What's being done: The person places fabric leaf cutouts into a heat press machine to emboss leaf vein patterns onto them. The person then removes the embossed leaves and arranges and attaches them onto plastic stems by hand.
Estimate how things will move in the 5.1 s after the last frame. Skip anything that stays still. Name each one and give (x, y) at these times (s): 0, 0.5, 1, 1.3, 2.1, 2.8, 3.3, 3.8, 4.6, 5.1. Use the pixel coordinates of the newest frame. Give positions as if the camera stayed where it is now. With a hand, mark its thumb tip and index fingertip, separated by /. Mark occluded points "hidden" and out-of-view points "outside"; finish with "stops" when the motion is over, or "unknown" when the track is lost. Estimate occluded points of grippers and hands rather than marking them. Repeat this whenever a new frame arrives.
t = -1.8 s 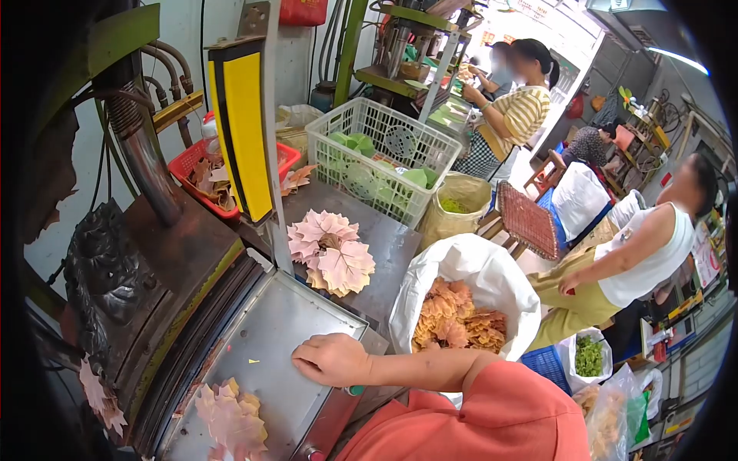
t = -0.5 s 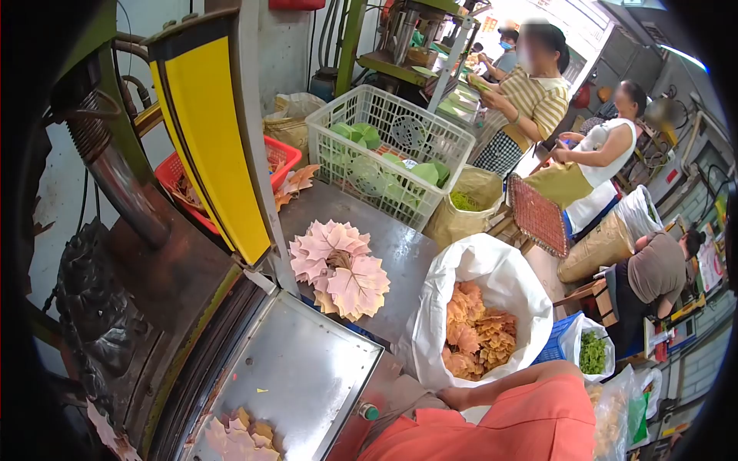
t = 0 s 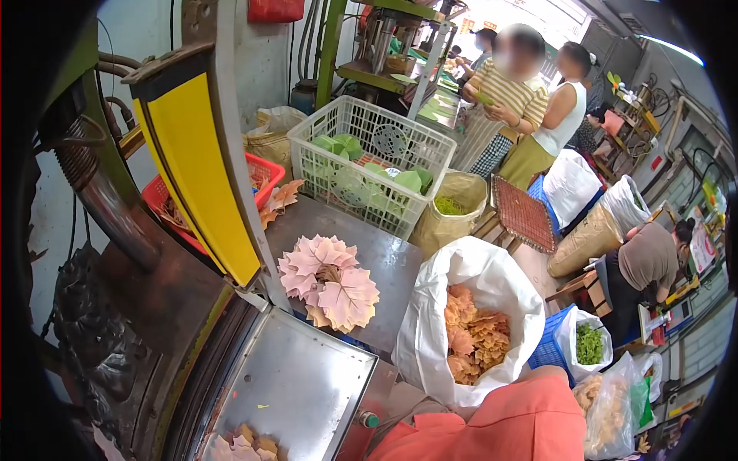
pink fabric leaf cutout: hidden hidden hidden hidden hidden hidden hidden hidden (178, 425) (84, 276)
left hand: (263, 440)/(244, 428) (251, 431)/(232, 419) (267, 438)/(249, 427) (261, 453)/(243, 443) outside outside outside/(232, 449) (234, 457)/(203, 441) (187, 457)/(186, 452) (151, 447)/(138, 435)
right hand: (448, 422)/(439, 411) (448, 423)/(440, 412) (433, 419)/(424, 410) (407, 424)/(397, 416) (433, 419)/(422, 414) outside/(210, 444) (254, 458)/(219, 429) (233, 432)/(225, 421) (183, 416)/(175, 408) (73, 267)/(76, 252)

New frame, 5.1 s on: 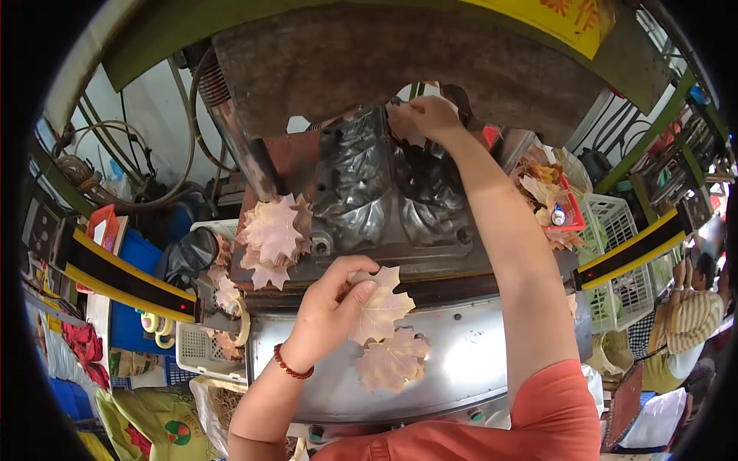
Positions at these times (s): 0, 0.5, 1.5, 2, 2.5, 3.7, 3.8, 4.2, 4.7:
pink fabric leaf cutout: (378, 305) (397, 303) (414, 209) (418, 207) stops
pink fabric leaf cutout: hidden hidden hidden (290, 195) (360, 132) (348, 128) (346, 128) (356, 122) (356, 122)
pink fabric leaf cutout: hidden hidden hidden hidden hidden (276, 229) (275, 221) (361, 211) (364, 213)
left hand: (372, 287)/(372, 269) (393, 289)/(401, 279) (265, 225)/(261, 218) (268, 214)/(264, 207) (265, 224)/(260, 218) (267, 223)/(263, 219) (266, 209)/(259, 207) (351, 207)/(350, 196) (346, 186)/(348, 178)
right hand: (408, 109)/(416, 103) (405, 137)/(410, 122) (416, 211)/(414, 193) (298, 188)/(315, 175) (335, 101)/(353, 81) (355, 100)/(344, 113) (364, 96)/(357, 103) (401, 100)/(396, 104) (410, 102)/(401, 112)

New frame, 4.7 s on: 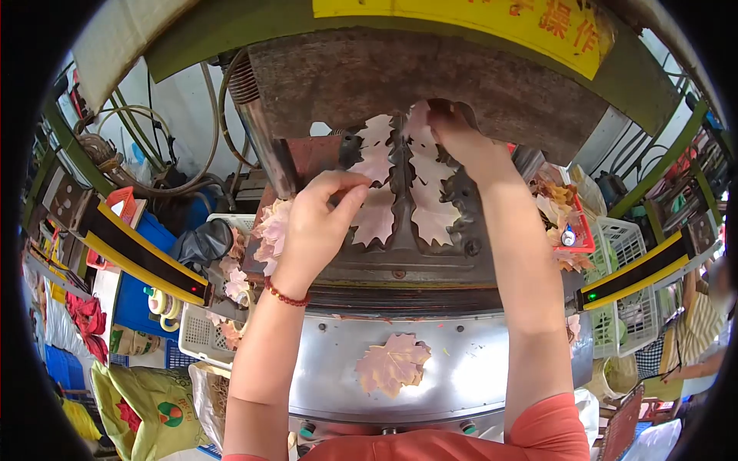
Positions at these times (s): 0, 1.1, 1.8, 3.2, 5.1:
plastic stem with pink leaves: hidden (402, 368) (383, 397) (385, 416) outside
left hand: (361, 191)/(364, 183) (349, 420)/(348, 416) (336, 412)/(337, 407) (362, 437)/(366, 428) (223, 332)/(217, 317)
right hand: (428, 115)/(420, 124) (462, 357)/(454, 331) (442, 418)/(446, 398) (440, 428)/(448, 426) (444, 451)/(442, 440)

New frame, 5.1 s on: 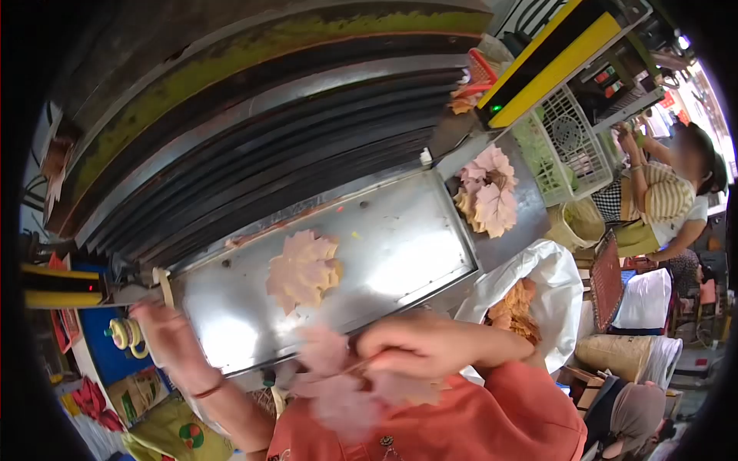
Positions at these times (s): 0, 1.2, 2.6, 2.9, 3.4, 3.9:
plastic stem with pink leaves: (352, 380) (470, 204) hidden hidden hidden hidden
tan-pink fabric leaf cutout: hidden hidden (255, 36) (243, 21) (228, 23) (228, 23)
left hand: (142, 318)/(134, 307) (252, 309)/(245, 299) (271, 261)/(269, 256) (273, 260)/(271, 256) (288, 269)/(274, 245) (268, 269)/(257, 250)
right hand: (378, 358)/(371, 344) (314, 235)/(318, 223) (256, 9)/(252, 5) outside (265, 10)/(257, 2) (257, 50)/(240, 30)

